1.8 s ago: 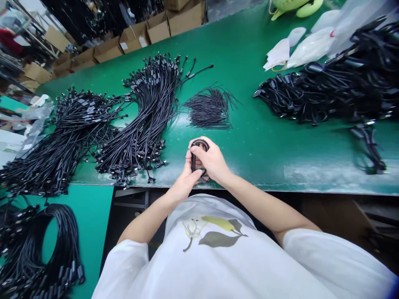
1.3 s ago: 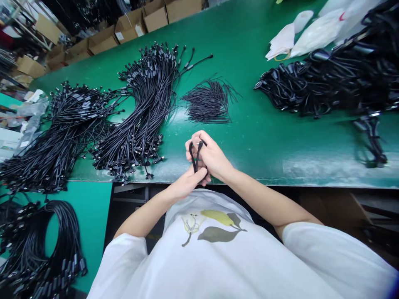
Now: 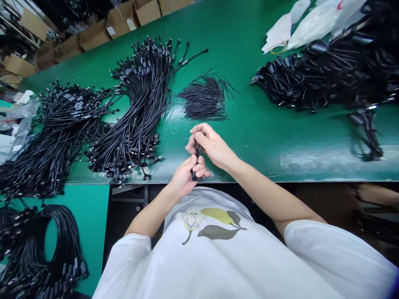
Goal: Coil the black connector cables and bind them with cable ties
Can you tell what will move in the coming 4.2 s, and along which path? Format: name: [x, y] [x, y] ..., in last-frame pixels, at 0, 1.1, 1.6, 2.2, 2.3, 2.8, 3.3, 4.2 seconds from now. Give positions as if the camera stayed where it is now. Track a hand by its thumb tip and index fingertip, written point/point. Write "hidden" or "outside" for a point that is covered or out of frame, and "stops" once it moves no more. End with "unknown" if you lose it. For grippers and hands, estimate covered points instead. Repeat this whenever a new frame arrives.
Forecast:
black connector cable: [197, 158] [204, 162] [208, 164] [193, 154] [193, 154] [205, 151] [201, 161] [201, 147]
thin black cable tie: hidden hidden hidden [218, 117] [218, 118] [200, 153] hidden hidden
left hand: [194, 150]/[199, 160] [204, 159]/[211, 165] [214, 161]/[213, 169] [196, 154]/[197, 160] [194, 153]/[196, 160] [206, 153]/[211, 148] [204, 159]/[204, 158] [199, 151]/[200, 148]
right hand: [194, 135]/[193, 135] [200, 130]/[199, 128] [209, 131]/[208, 138] [230, 116]/[232, 116] [233, 118]/[234, 120] [209, 159]/[206, 159] [197, 166]/[200, 163] [204, 143]/[204, 151]

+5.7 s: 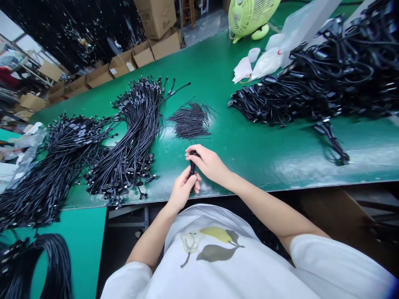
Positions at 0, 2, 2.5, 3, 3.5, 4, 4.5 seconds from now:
black connector cable: hidden hidden [155, 157] [137, 165] [151, 162] [148, 148] [177, 166]
left hand: [197, 175]/[199, 169] [111, 146]/[113, 145] [114, 192]/[122, 186] [110, 193]/[120, 187] [111, 176]/[119, 176] [114, 165]/[121, 161] [177, 172]/[183, 172]
right hand: [190, 157]/[187, 153] [246, 143]/[242, 145] [140, 146]/[142, 148] [150, 137]/[152, 139] [178, 170]/[187, 174] [209, 139]/[206, 139] [181, 165]/[186, 164]

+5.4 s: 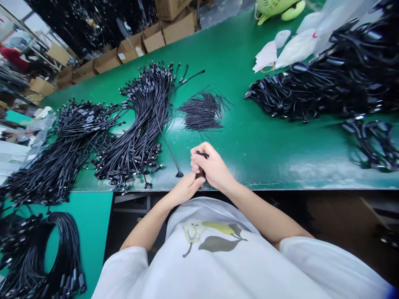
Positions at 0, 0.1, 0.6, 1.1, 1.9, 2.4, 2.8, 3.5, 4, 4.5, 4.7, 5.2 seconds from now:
black connector cable: [201, 164] [202, 165] [200, 166] [198, 165] [187, 164] [177, 163] [183, 167] [192, 163] [187, 183] [198, 168] [191, 162] [194, 161]
left hand: [206, 177]/[203, 182] [208, 178]/[206, 181] [202, 166]/[203, 177] [196, 167]/[198, 174] [188, 168]/[194, 166] [179, 165]/[184, 163] [184, 170]/[185, 173] [192, 170]/[195, 170] [192, 170]/[200, 173] [194, 164]/[198, 160] [190, 158]/[194, 155] [189, 171]/[202, 169]
right hand: [190, 155]/[196, 154] [192, 151]/[195, 149] [199, 140]/[198, 140] [200, 143]/[198, 148] [194, 177]/[195, 172] [200, 167]/[200, 167] [200, 170]/[200, 172] [193, 175]/[191, 175] [192, 176]/[192, 179] [197, 171]/[193, 173] [194, 159]/[191, 164] [192, 155]/[200, 162]

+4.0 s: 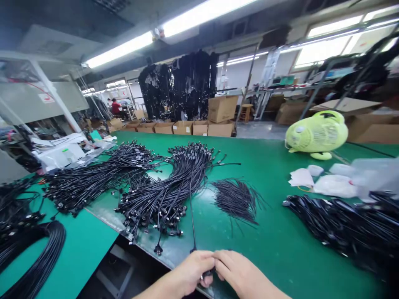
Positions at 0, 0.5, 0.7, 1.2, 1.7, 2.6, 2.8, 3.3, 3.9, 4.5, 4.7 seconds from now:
black connector cable: [209, 272] [223, 260] [217, 246] [224, 248] [218, 260] [222, 237] [232, 246] [262, 295] outside hidden hidden
left hand: [220, 258]/[226, 269] [219, 251]/[223, 249] [217, 241]/[221, 239] [216, 257]/[233, 265] [223, 262]/[230, 279] [227, 242]/[229, 249] [238, 253]/[233, 251] [256, 298]/[258, 290] [247, 298]/[255, 286] [207, 248]/[211, 237] [187, 218]/[185, 207]
right hand: [219, 267]/[217, 272] [222, 263]/[215, 263] [222, 245]/[216, 249] [223, 238]/[229, 253] unknown

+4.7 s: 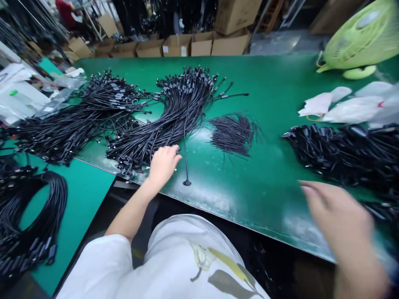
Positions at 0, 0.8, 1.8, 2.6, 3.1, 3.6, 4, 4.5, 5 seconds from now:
black connector cable: [185, 141] [182, 139] [196, 175] [209, 171] [220, 178] [216, 182] [195, 158] [205, 167] [207, 201]
left hand: [181, 158]/[179, 149] [134, 170]/[138, 170] [199, 165]/[204, 170] [203, 165]/[208, 174] [222, 185]/[217, 198] [221, 174]/[226, 194] [199, 153]/[205, 164] [213, 164]/[209, 177] [217, 202]/[210, 210]
right hand: [305, 190]/[293, 181] [261, 130]/[254, 132] [215, 206]/[223, 213] [235, 162]/[226, 170] [222, 163]/[224, 158] [226, 155]/[223, 156] [203, 181]/[203, 175] [216, 183]/[202, 176] [218, 200]/[221, 204]

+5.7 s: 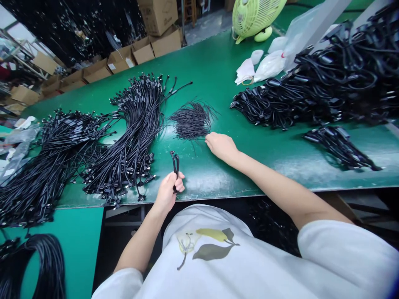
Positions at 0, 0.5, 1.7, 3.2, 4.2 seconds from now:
black connector cable: [176, 170] [175, 169] [189, 165] [178, 158] [182, 164]
left hand: [177, 171]/[181, 176] [176, 171]/[181, 173] [187, 171]/[191, 163] [186, 168]/[182, 151] [183, 169]/[197, 180]
right hand: [208, 141]/[210, 142] [206, 144]/[207, 144] [190, 177]/[185, 173] [181, 162]/[181, 165] [187, 164]/[192, 173]

